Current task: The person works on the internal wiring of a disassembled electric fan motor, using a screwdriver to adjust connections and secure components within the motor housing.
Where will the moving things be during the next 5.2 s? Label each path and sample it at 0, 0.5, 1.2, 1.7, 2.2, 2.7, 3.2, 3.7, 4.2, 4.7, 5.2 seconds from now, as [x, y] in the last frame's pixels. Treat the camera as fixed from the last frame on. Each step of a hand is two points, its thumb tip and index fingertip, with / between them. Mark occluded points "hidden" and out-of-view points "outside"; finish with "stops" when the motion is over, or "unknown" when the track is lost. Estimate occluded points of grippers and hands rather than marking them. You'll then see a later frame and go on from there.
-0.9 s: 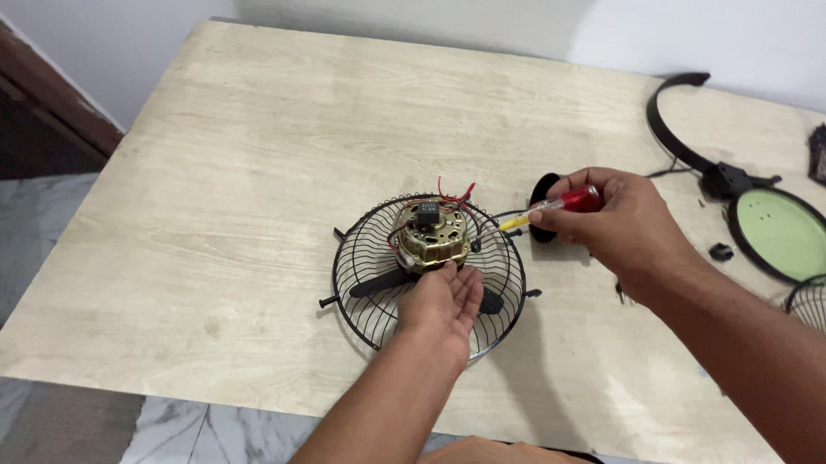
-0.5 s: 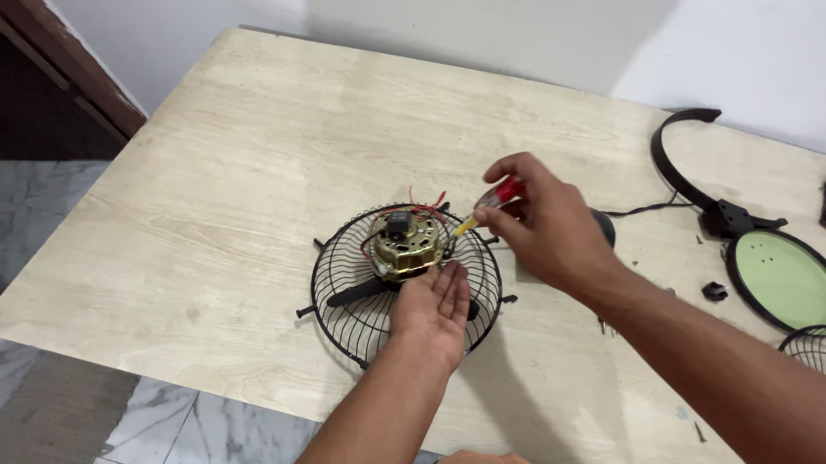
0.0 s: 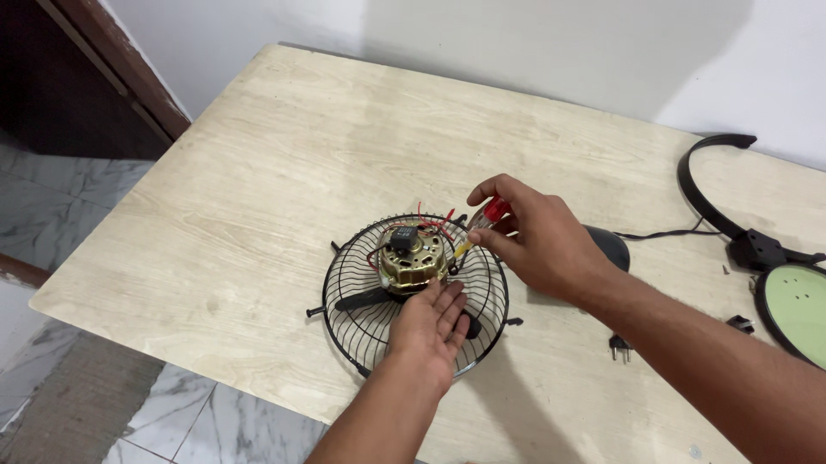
red and yellow screwdriver: [478, 227] [460, 248] [471, 257] [472, 260] [466, 259] [467, 262] [464, 261] [482, 273] [482, 257] [484, 264] [487, 275]
fan motor with blades and wire grille: [413, 263] [419, 271] [428, 265] [428, 266] [429, 265] [428, 264] [428, 264] [428, 263] [430, 262] [432, 264] [434, 267]
left hand: [430, 284]/[446, 279] [436, 294]/[449, 298] [447, 293]/[458, 300] [444, 289]/[455, 298] [443, 290]/[456, 298] [443, 289]/[456, 298] [444, 287]/[455, 299] [443, 286]/[455, 298] [443, 287]/[454, 300] [444, 293]/[458, 302] [447, 294]/[462, 306]
right hand: [471, 235]/[478, 205] [456, 248]/[443, 220] [467, 252]/[475, 237] [476, 254]/[465, 228] [467, 253]/[464, 228] [481, 253]/[462, 234] [465, 255]/[468, 236] [472, 279]/[464, 250] [502, 258]/[488, 243] [470, 249]/[513, 263] [483, 277]/[501, 255]

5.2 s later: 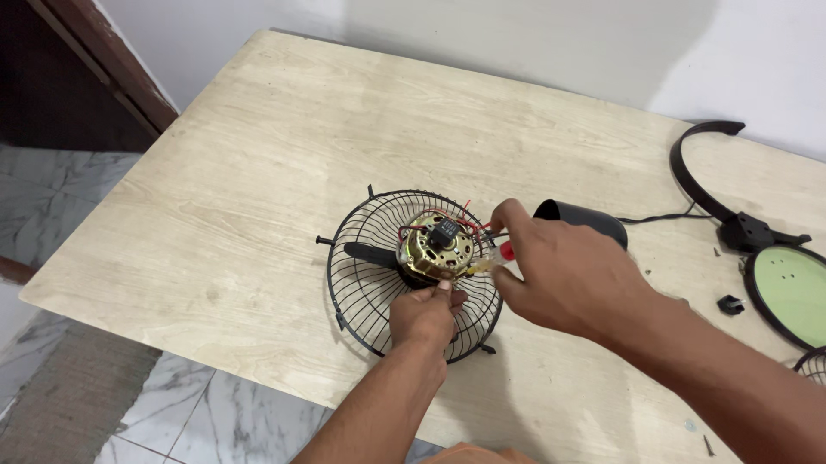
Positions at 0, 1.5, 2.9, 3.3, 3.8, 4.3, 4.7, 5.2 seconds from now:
red and yellow screwdriver: [490, 260] [448, 250] [435, 244] [436, 250] [428, 248] [427, 249] [435, 247] [434, 254]
left hand: [447, 282]/[461, 294] [409, 261]/[415, 269] [421, 268]/[423, 281] stops
right hand: [488, 262]/[505, 242] [449, 259]/[446, 237] [433, 240]/[475, 244] [446, 250]/[471, 239] [431, 248]/[444, 236] [428, 241]/[452, 225] [421, 229]/[449, 211] [446, 254]/[473, 246]

